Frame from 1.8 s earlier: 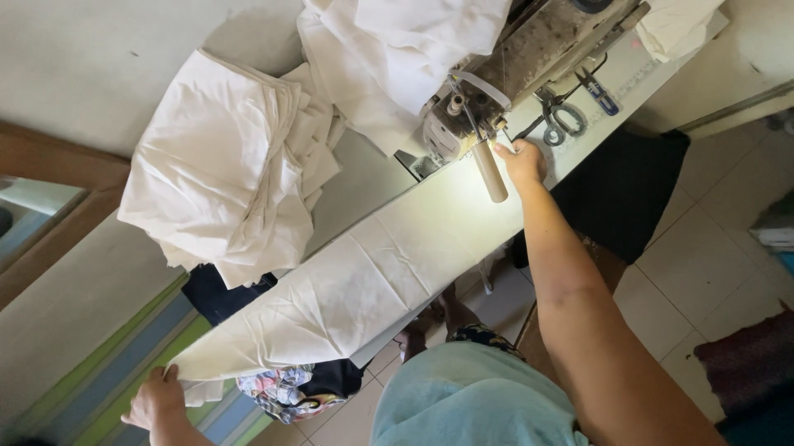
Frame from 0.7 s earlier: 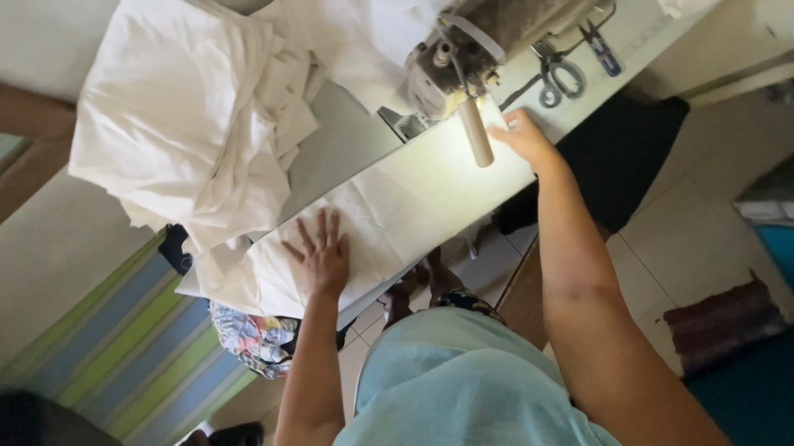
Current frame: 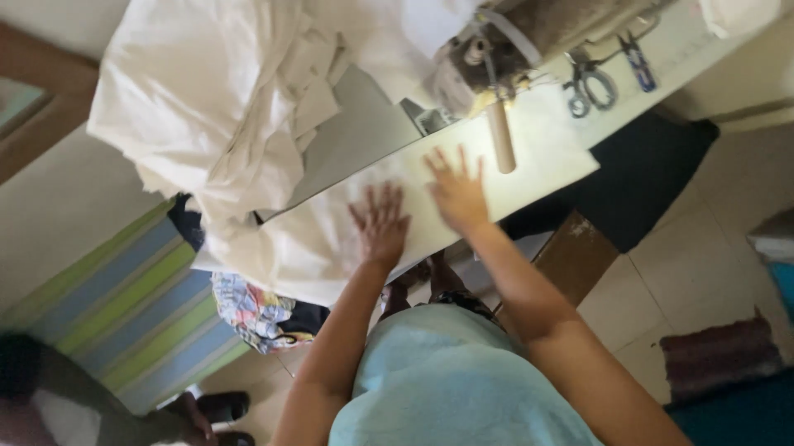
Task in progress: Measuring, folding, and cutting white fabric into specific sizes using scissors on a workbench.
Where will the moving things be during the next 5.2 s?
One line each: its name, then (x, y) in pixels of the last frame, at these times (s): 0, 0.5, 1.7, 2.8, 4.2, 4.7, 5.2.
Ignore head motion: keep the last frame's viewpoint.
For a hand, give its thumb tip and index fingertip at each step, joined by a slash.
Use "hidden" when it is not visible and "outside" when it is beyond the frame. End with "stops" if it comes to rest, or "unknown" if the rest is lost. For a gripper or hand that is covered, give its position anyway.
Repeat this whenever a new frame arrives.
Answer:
folded white fabric: (416, 204) (441, 185) (423, 195) (441, 194) (430, 197) (414, 207) (407, 205)
colorful floral cloth: (254, 312) (230, 300) (239, 311) stops
left hand: (404, 218)/(394, 189) (227, 315)/(219, 308) (263, 233)/(258, 234) (298, 285)/(293, 274) (396, 218)/(393, 191) (332, 238)/(327, 212) (370, 224)/(363, 198)
right hand: (431, 184)/(427, 155) (472, 156)/(474, 131) (439, 184)/(441, 155) (438, 186)/(438, 159) (390, 216)/(389, 189) (514, 155)/(515, 136) (534, 130)/(562, 114)

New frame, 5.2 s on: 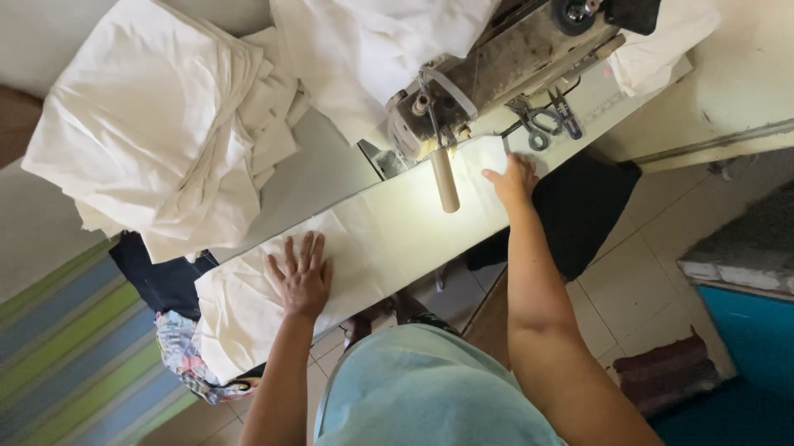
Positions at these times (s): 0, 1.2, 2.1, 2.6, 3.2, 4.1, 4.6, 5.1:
folded white fabric: (366, 242) (374, 236) (373, 245) (287, 259) (313, 261) (288, 252) (291, 253) (296, 252)
left hand: (329, 262)/(322, 236) (341, 256)/(327, 226) (380, 244)/(371, 211) (323, 265)/(316, 247) (283, 293)/(285, 288) (265, 295)/(264, 285) (273, 302)/(272, 294) (275, 306)/(272, 294)
right hand: (483, 172)/(506, 157) (489, 156)/(492, 151) (455, 242)/(460, 222) (363, 294)/(352, 250) (418, 248)/(392, 234) (389, 250)/(362, 233) (391, 241)/(358, 230) (393, 239)/(387, 238)

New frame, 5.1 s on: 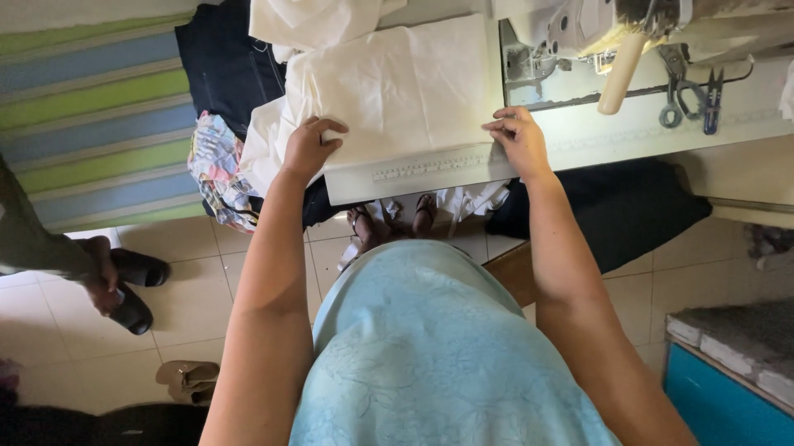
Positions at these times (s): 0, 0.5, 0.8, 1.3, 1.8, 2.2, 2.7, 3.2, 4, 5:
folded white fabric: (391, 97) (392, 101) (392, 102) (387, 106) (389, 106) (396, 116) (411, 137) (474, 131) (486, 129) (461, 122)
large metal scissors: (677, 89) (677, 89) (677, 89) (677, 89) (677, 89) (677, 89) (677, 89) (677, 89) (671, 87) (462, 244)
left hand: (341, 143)/(345, 129) (341, 152)/(344, 138) (342, 151)/(344, 138) (343, 151)/(345, 141) (342, 153)/(346, 137) (389, 126)/(380, 92) (393, 126)/(394, 97) (383, 105)/(375, 75) (480, 138)/(487, 101) (431, 157)/(440, 128)
right hand: (490, 133)/(485, 129) (485, 140)/(486, 136) (485, 141)/(485, 137) (487, 151)/(485, 143) (491, 151)/(487, 149) (455, 151)/(456, 145) (469, 113)/(474, 80) (570, 106)/(581, 79) (666, 114)/(678, 96) (462, 281)/(462, 281)

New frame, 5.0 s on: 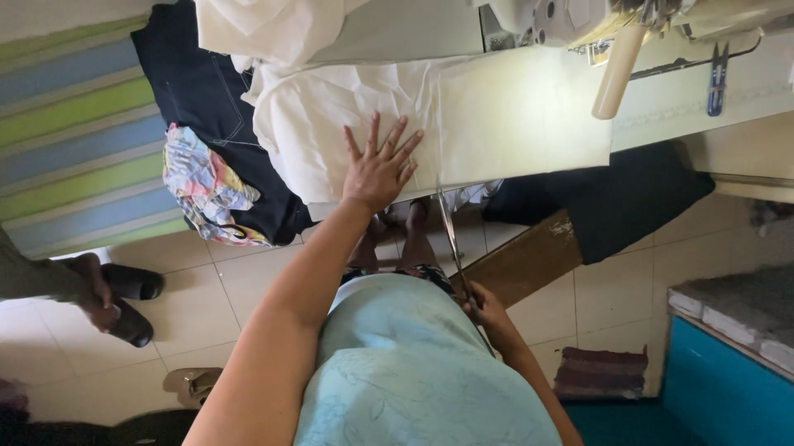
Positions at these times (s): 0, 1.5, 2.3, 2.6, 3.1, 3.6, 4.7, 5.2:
folded white fabric: (447, 124) (450, 115) (469, 122) (465, 112) (470, 112) (476, 117) (509, 117) (451, 121)
large metal scissors: (457, 254) (437, 208) (428, 176) (426, 164) (421, 149) (419, 142) (630, 182) (674, 112)
left hand: (417, 164)/(425, 132) (415, 168)/(409, 123) (418, 174)/(403, 126) (413, 175)/(401, 125) (411, 176)/(397, 125) (411, 178)/(396, 127) (306, 123)/(290, 107) (381, 116)/(362, 104)
right hand: (458, 295)/(459, 293) (422, 237)/(438, 249) (424, 200)/(434, 213) (418, 184)/(428, 200) (412, 168)/(424, 187) (407, 159)/(423, 179) (587, 197)/(601, 208) (635, 137)/(645, 144)

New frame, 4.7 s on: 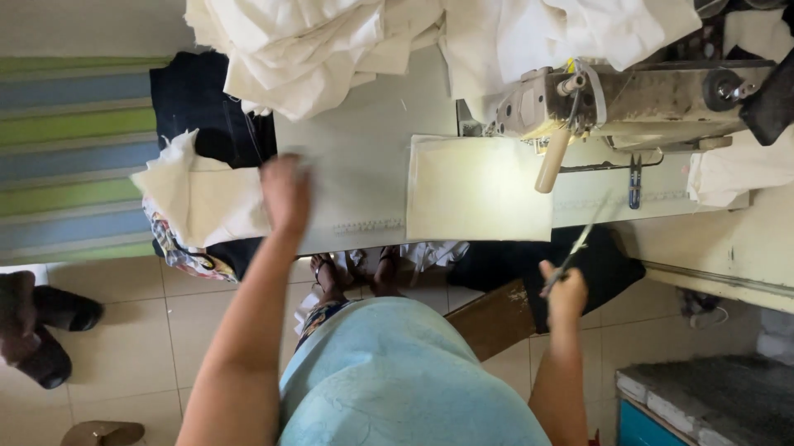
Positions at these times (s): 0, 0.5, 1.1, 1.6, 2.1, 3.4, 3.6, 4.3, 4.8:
folded white fabric: (478, 188) (430, 185) (380, 179) (392, 175) (393, 172) (390, 187) (390, 192) (386, 201) (385, 208)
large metal scissors: (573, 251) (605, 202) (463, 293) (466, 288) (459, 265) (464, 237) (463, 250) (467, 227) (471, 220)
left hand: (306, 168)/(294, 153) (371, 172)/(356, 160) (405, 235)/(416, 200) (417, 223)/(418, 212) (409, 215)/(415, 187) (407, 233)/(418, 206) (405, 237)/(416, 211) (404, 244)/(416, 217) (399, 248)/(414, 224)
right hand: (540, 262)/(551, 273) (577, 217)/(585, 224) (486, 342)/(453, 318) (495, 328)/(450, 325) (476, 302)/(450, 303) (475, 266)/(449, 271) (474, 273)/(448, 279) (482, 252)/(451, 261) (488, 248)/(454, 252)

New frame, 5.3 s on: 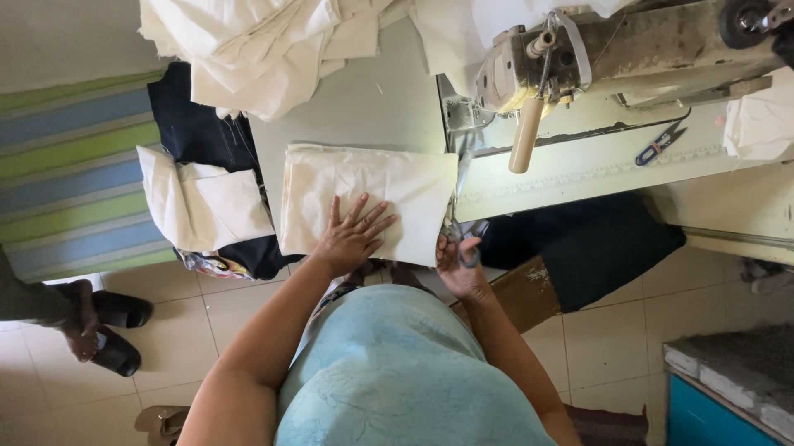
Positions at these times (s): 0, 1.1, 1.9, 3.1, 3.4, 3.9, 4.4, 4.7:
folded white fabric: (366, 202) (376, 174) (380, 186) (365, 187) (367, 189) stops
large metal scissors: (454, 217) (563, 159) (563, 177) stops
left hand: (382, 242)/(396, 217) (358, 132)/(360, 112) (359, 141)/(352, 123) (343, 135)/(338, 130) (341, 139)/(338, 128) (344, 133)/(338, 128) (341, 136)/(335, 138) (341, 135)/(338, 129)
right hand: (475, 238)/(442, 246) (537, 193)/(545, 177) (404, 140)/(407, 130) (397, 132)/(408, 129) (401, 136)/(410, 129) (404, 131)/(414, 128) (410, 136)/(415, 136) (406, 137)/(412, 133)

